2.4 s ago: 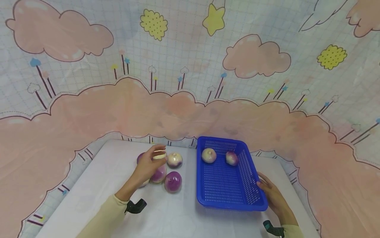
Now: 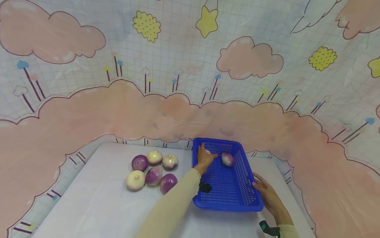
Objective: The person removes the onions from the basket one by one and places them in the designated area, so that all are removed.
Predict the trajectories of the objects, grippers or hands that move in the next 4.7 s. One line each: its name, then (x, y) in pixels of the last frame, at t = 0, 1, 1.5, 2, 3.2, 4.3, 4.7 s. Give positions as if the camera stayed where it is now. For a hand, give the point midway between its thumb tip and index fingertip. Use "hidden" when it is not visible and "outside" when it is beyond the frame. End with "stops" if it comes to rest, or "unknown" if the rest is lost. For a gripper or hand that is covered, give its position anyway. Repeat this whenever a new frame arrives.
pale white and pink onion: (207, 154) (210, 158) (213, 166) (214, 168) (216, 155) (197, 151) (186, 151)
left hand: (206, 148) (210, 158) (210, 165) (211, 165) (213, 152) (193, 147) (182, 147)

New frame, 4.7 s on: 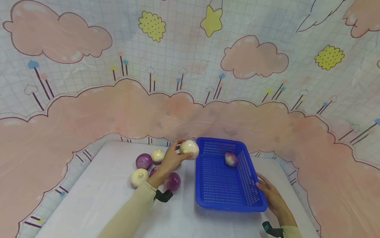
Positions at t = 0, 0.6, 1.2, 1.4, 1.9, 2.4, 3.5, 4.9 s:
pale white and pink onion: (189, 150) (168, 152) (143, 155) (136, 159) (126, 165) stops
left hand: (186, 146) (165, 149) (139, 150) (131, 153) (121, 160) (121, 163) (129, 148) (192, 141)

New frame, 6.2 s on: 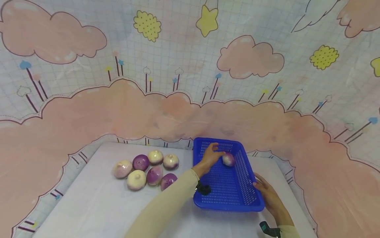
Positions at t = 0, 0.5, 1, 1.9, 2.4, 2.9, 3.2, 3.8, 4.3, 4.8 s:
purple and white onion: (228, 159) (228, 159) (228, 159) (230, 163) (233, 175) (233, 173) (233, 168) (230, 159) (220, 156) (207, 158)
left hand: (217, 148) (218, 150) (219, 156) (228, 163) (228, 171) (231, 170) (231, 165) (227, 156) (217, 153) (203, 155)

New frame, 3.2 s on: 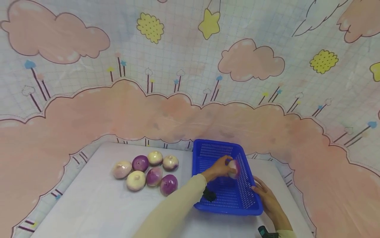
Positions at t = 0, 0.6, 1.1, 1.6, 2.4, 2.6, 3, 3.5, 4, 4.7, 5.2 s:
purple and white onion: (233, 169) (230, 161) (220, 158) (207, 160) (176, 162) (169, 162) (153, 164) (132, 172) (119, 175) (116, 182) (117, 183)
left hand: (231, 166) (227, 158) (217, 154) (203, 156) (172, 160) (165, 161) (151, 163) (132, 170) (118, 173) (114, 181) (116, 182)

